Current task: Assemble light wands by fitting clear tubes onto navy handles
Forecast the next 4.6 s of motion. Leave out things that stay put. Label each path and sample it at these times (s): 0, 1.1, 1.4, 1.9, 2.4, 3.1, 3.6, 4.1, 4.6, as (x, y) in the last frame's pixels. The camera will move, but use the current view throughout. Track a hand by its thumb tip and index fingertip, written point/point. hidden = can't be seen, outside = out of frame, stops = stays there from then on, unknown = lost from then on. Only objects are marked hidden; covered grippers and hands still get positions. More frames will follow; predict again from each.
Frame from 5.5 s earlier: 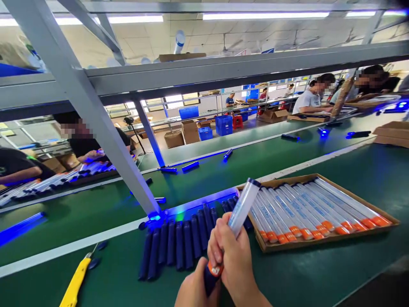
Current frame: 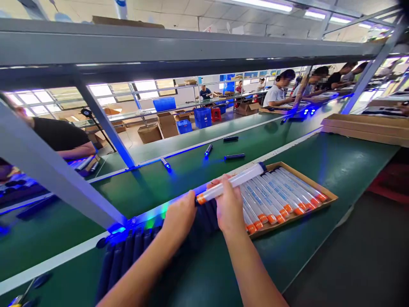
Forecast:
clear tube with orange band: (231, 182) (150, 199) stops
navy handle: (190, 203) (102, 219) stops
clear tube with orange band: hidden hidden hidden hidden (279, 176) (223, 210) (216, 216) (199, 218) (196, 210)
navy handle: (235, 157) (235, 157) (179, 185) outside outside outside outside outside outside
left hand: (192, 204)/(192, 200) (209, 169)/(206, 165) (182, 177)/(178, 168) (113, 306)/(131, 284) outside outside outside unknown
right hand: (223, 177)/(228, 178) (272, 201)/(273, 201) unknown

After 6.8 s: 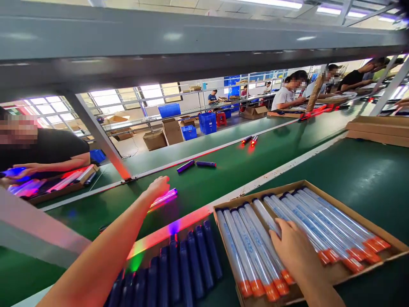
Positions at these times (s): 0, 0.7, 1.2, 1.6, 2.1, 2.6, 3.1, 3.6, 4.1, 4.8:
clear tube with orange band: (272, 229) (286, 224) outside outside outside outside outside hidden hidden outside
navy handle: (206, 164) (194, 177) hidden hidden hidden hidden hidden hidden hidden hidden
left hand: (173, 185)/(171, 181) (202, 178)/(200, 176) outside unknown
right hand: (276, 228)/(276, 222) (275, 221)/(286, 214) outside/(207, 302) outside outside outside outside outside unknown

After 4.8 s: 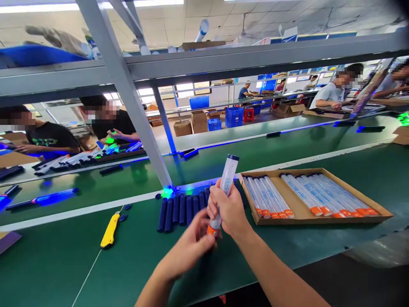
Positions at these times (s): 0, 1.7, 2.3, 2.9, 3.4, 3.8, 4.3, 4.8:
clear tube with orange band: (222, 195) (142, 165) stops
navy handle: (208, 247) (128, 172) stops
clear tube with orange band: hidden (300, 185) (233, 202) (232, 197) (228, 206) (236, 204) (239, 200) (222, 188)
navy handle: (162, 215) (158, 221) (214, 257) (216, 267) (219, 278) (223, 268) (225, 260) (213, 245)
left hand: (218, 231)/(219, 213) (158, 221)/(164, 216) (214, 253)/(217, 247) (213, 247)/(223, 255) (211, 246)/(227, 265) (222, 253)/(224, 266) (221, 248)/(223, 255) (185, 189)/(192, 174)
right hand: (209, 186)/(216, 192) (274, 183)/(280, 179) (213, 189)/(216, 188) (216, 180)/(215, 184) (217, 179)/(211, 181) (226, 180)/(219, 182) (227, 180)/(220, 184) (189, 193)/(195, 199)

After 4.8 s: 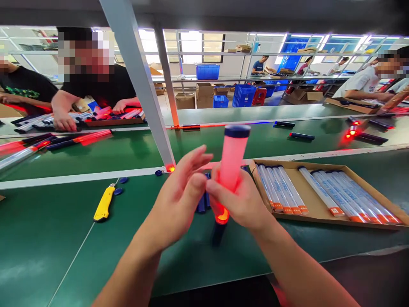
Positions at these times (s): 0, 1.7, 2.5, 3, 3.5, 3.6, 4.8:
clear tube with orange band: (230, 173) (208, 147) (105, 139) stops
navy handle: (219, 234) (186, 148) (72, 142) stops
clear tube with orange band: hidden (288, 181) (312, 167) (260, 185) (256, 192) (256, 192) (239, 187)
navy handle: hidden (267, 132) (233, 151) (216, 233) (223, 239) (223, 236) hidden
left hand: (208, 179)/(211, 156) (209, 140)/(206, 138) (244, 141)/(241, 144) (229, 227)/(225, 218) (228, 242)/(227, 220) (228, 242)/(227, 219) (242, 209)/(244, 176)
right hand: (208, 182)/(216, 192) (293, 181)/(291, 180) (300, 158)/(302, 161) (248, 173)/(252, 173) (243, 182)/(251, 183) (243, 184)/(251, 186) unknown

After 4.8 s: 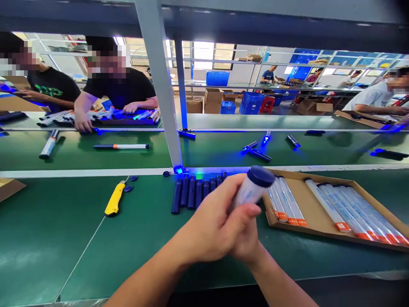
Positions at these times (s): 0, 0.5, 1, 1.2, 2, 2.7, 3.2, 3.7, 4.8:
clear tube with orange band: (251, 193) (271, 195) (317, 186) (245, 130) (187, 136) stops
navy handle: hidden (218, 234) (233, 245) (207, 178) (157, 155) stops
clear tube with orange band: (327, 205) (327, 205) (327, 205) (327, 205) (319, 190) (274, 172) (262, 189) (250, 192) (227, 186)
navy handle: (251, 146) (251, 146) (251, 146) (251, 146) (251, 146) (224, 234) (229, 243) (229, 247) hidden
left hand: (252, 212)/(254, 183) (234, 233)/(235, 228) (298, 266)/(265, 254) (237, 159)/(232, 169) (206, 138)/(203, 136) (231, 205)/(232, 211) (238, 234)/(239, 236) (237, 240)/(240, 251) (236, 197)/(242, 176)

